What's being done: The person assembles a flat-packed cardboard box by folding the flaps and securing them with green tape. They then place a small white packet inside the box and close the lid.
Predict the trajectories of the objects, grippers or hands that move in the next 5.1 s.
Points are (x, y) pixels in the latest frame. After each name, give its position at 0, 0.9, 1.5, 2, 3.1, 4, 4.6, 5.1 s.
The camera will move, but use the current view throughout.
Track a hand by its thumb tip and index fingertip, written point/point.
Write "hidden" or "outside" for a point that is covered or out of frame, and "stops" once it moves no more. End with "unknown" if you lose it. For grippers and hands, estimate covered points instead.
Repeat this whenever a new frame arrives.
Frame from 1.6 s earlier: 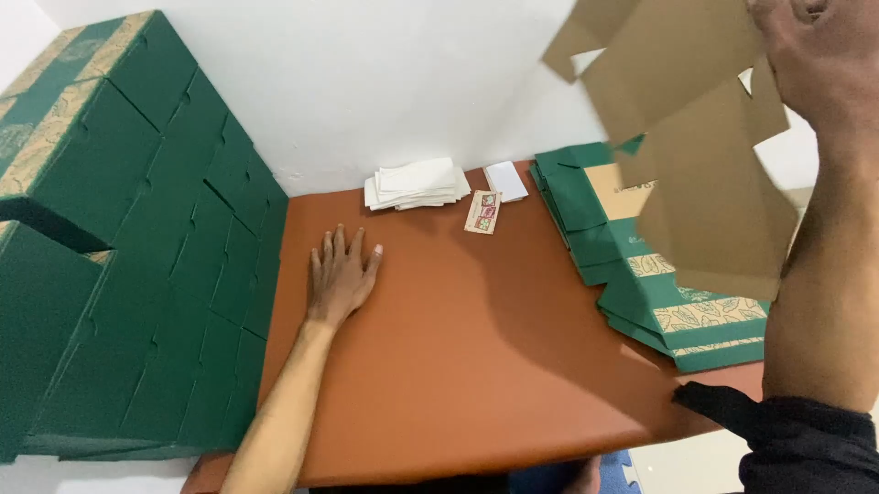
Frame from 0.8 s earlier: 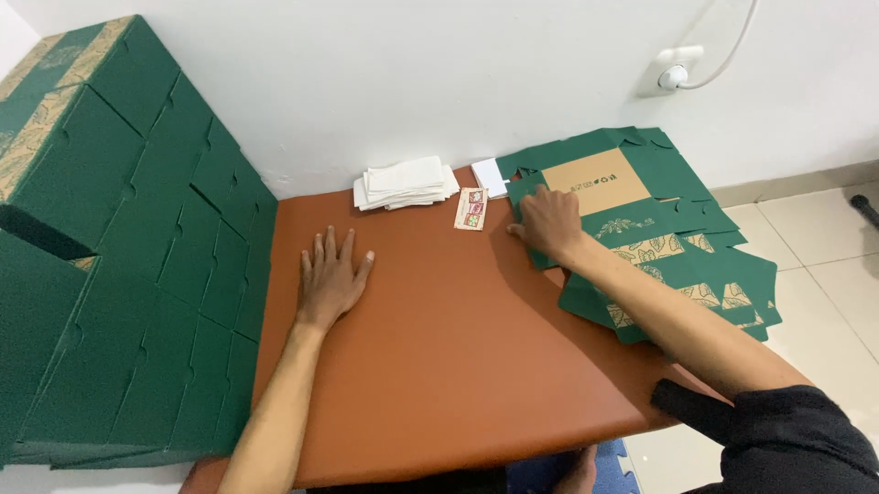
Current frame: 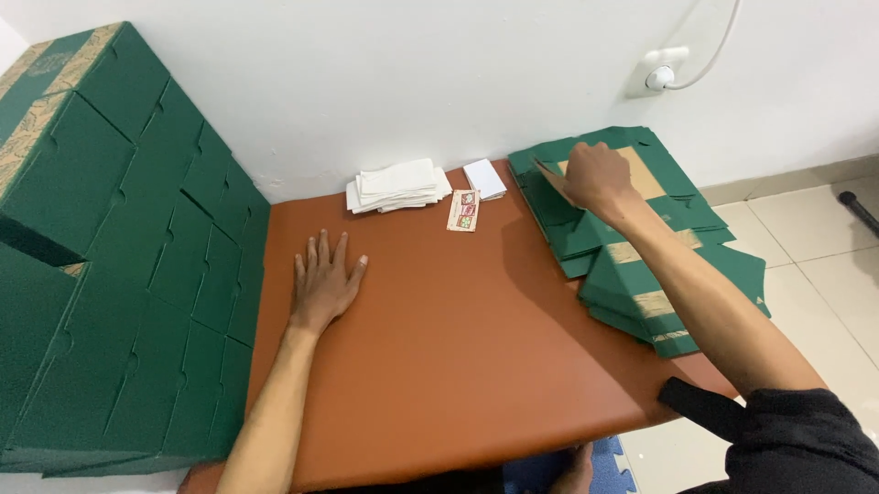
green and brown cardboard box blank: (646, 233) (630, 152) (444, 283) (448, 308) (451, 306) (447, 311) stops
left hand: (365, 254)/(345, 237) (365, 258)/(340, 233) (325, 248)/(359, 206) (380, 275)/(372, 243) (383, 267)/(367, 252) (382, 265)/(362, 251) (398, 358)/(379, 370) (454, 403)/(445, 364)
right hand: (574, 174)/(584, 190) (631, 54)/(670, 46) (495, 230)/(507, 214) (490, 256)/(506, 225) (516, 357)/(508, 325) (457, 383)/(460, 355) (448, 342)/(453, 335) (445, 342)/(449, 334)

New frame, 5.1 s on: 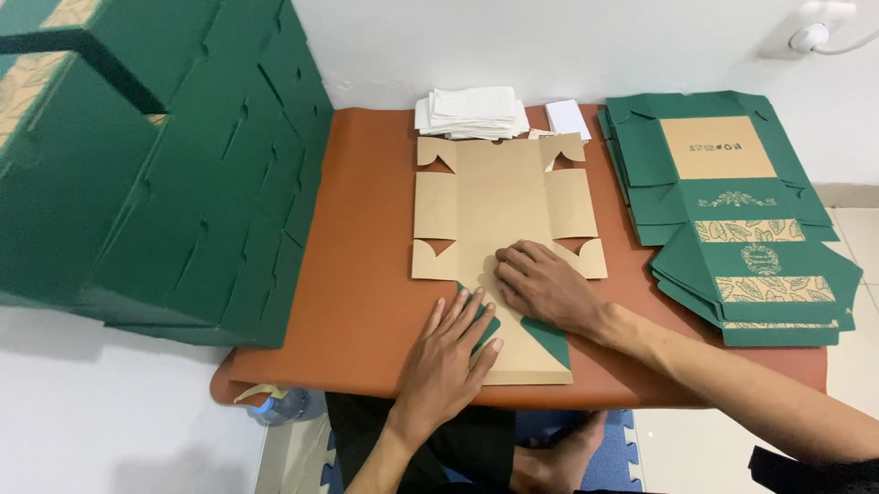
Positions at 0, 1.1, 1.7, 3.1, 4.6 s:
left hand: (501, 343)/(495, 304) (491, 353)/(484, 308) (496, 345)/(487, 299) (492, 343)/(487, 293) (498, 348)/(494, 337)
right hand: (496, 283)/(501, 276) (497, 290)/(498, 277) (498, 286)/(508, 280) (490, 290)/(503, 281) (533, 362)/(547, 322)

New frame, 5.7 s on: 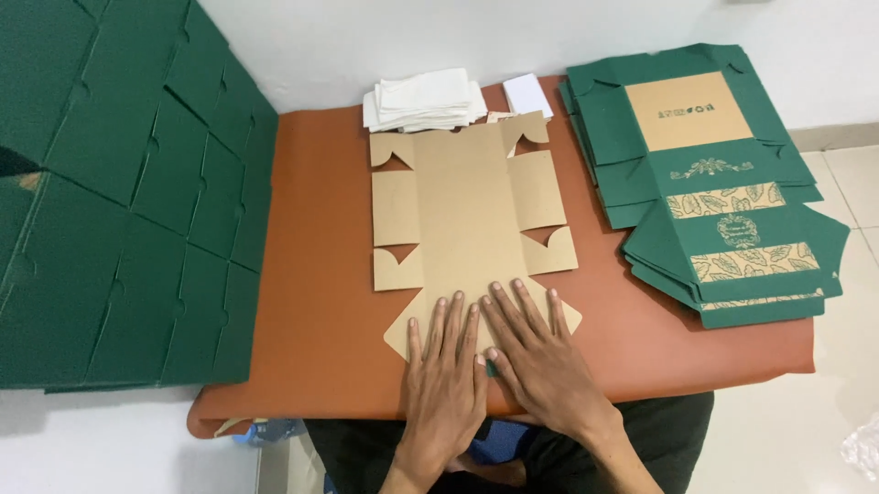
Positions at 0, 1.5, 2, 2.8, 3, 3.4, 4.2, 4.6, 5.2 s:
green and brown cardboard box blank: (472, 250) (477, 271) (478, 269) (477, 268) (478, 269) (475, 271) (478, 273) (484, 323) (497, 292)
left hand: (478, 356)/(477, 302) (431, 335)/(397, 293) (447, 325)/(383, 272) (481, 337)/(469, 284) (483, 335)/(467, 283) (418, 307)/(408, 263) (477, 425)/(473, 350) (458, 448)/(459, 394) (435, 302)/(401, 271)
right hand: (489, 355)/(480, 301) (526, 314)/(512, 290) (507, 333)/(513, 268) (505, 334)/(505, 275) (503, 336)/(505, 275) (505, 335)/(505, 279) (524, 443)/(513, 343) (585, 418)/(552, 404) (557, 305)/(588, 234)

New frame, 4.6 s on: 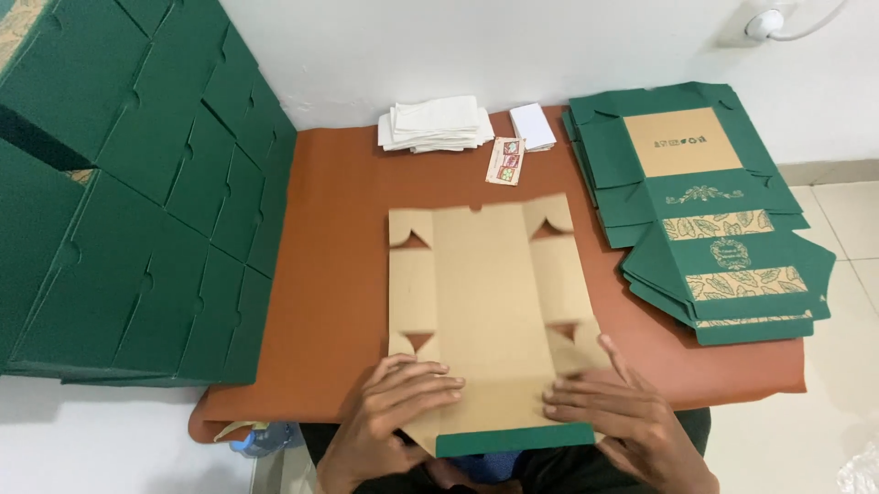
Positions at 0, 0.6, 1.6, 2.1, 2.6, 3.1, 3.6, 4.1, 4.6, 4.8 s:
green and brown cardboard box blank: (488, 329) (500, 302) (490, 302) (492, 301) (491, 303) (491, 301) (491, 300) (493, 298) (493, 318) (496, 318)
left hand: (461, 448)/(463, 396) (441, 309)/(409, 280) (454, 315)/(443, 238) (455, 299)/(450, 254) (500, 347)/(482, 289) (466, 330)/(442, 277) (471, 331)/(416, 276) (451, 318)/(404, 253) (403, 361)/(455, 342) (439, 381)/(457, 342)
right hand: (582, 425)/(551, 411) (557, 316)/(587, 250) (514, 319)/(543, 275) (512, 315)/(538, 270) (503, 347)/(515, 281) (527, 332)/(531, 278) (520, 326)/(539, 259) (535, 301)/(570, 229) (581, 394)/(517, 329) (529, 381)/(515, 331)

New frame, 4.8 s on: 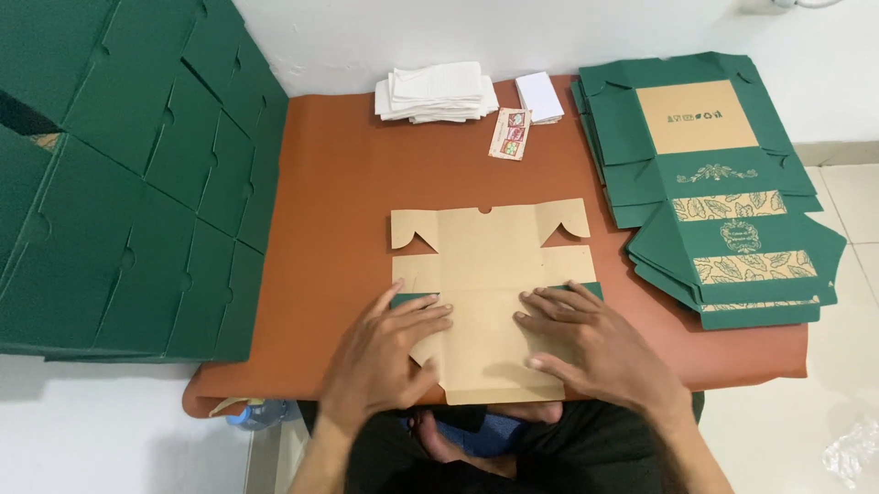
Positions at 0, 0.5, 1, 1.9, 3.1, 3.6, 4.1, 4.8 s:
green and brown cardboard box blank: (493, 299) (491, 299) (490, 299) (494, 302) (477, 285) (468, 288) (494, 309) (473, 280)
left hand: (434, 364)/(453, 323) (519, 344)/(492, 284) (512, 345)/(488, 285) (509, 352)/(487, 290) (529, 388)/(518, 329) (467, 357)/(437, 343) (439, 320)/(478, 285) (426, 271)/(439, 224)
right hand: (526, 363)/(512, 313) (504, 326)/(494, 287) (503, 329)/(503, 278) (515, 351)/(512, 288) (527, 323)/(515, 289) (545, 337)/(535, 289) (480, 438)/(466, 413) (514, 354)/(505, 325)

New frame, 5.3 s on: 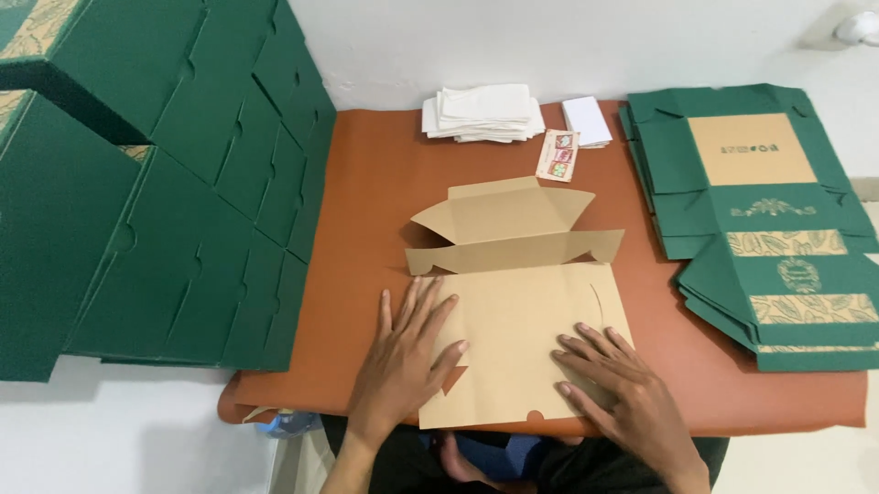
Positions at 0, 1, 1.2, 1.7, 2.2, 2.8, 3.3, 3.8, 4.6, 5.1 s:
green and brown cardboard box blank: (511, 299) (528, 305) (526, 300) (523, 290) (518, 290) (525, 278) (519, 278) (525, 278) (525, 279) (530, 287)
left hand: (465, 345)/(455, 297) (473, 345)/(467, 299) (468, 344)/(461, 301) (447, 347)/(442, 318) (491, 417)/(490, 385) (482, 395)/(475, 348) (467, 416)/(446, 357) (525, 437)/(519, 366) (477, 401)/(490, 384) (504, 382)/(494, 384)
right hand: (561, 390)/(553, 351) (572, 390)/(566, 353) (570, 388)/(565, 351) (622, 379)/(648, 338) (605, 414)/(624, 373) (581, 401)/(567, 381) (564, 399)/(567, 380) (544, 416)/(555, 386) (587, 395)/(563, 360) (559, 380)/(562, 373)

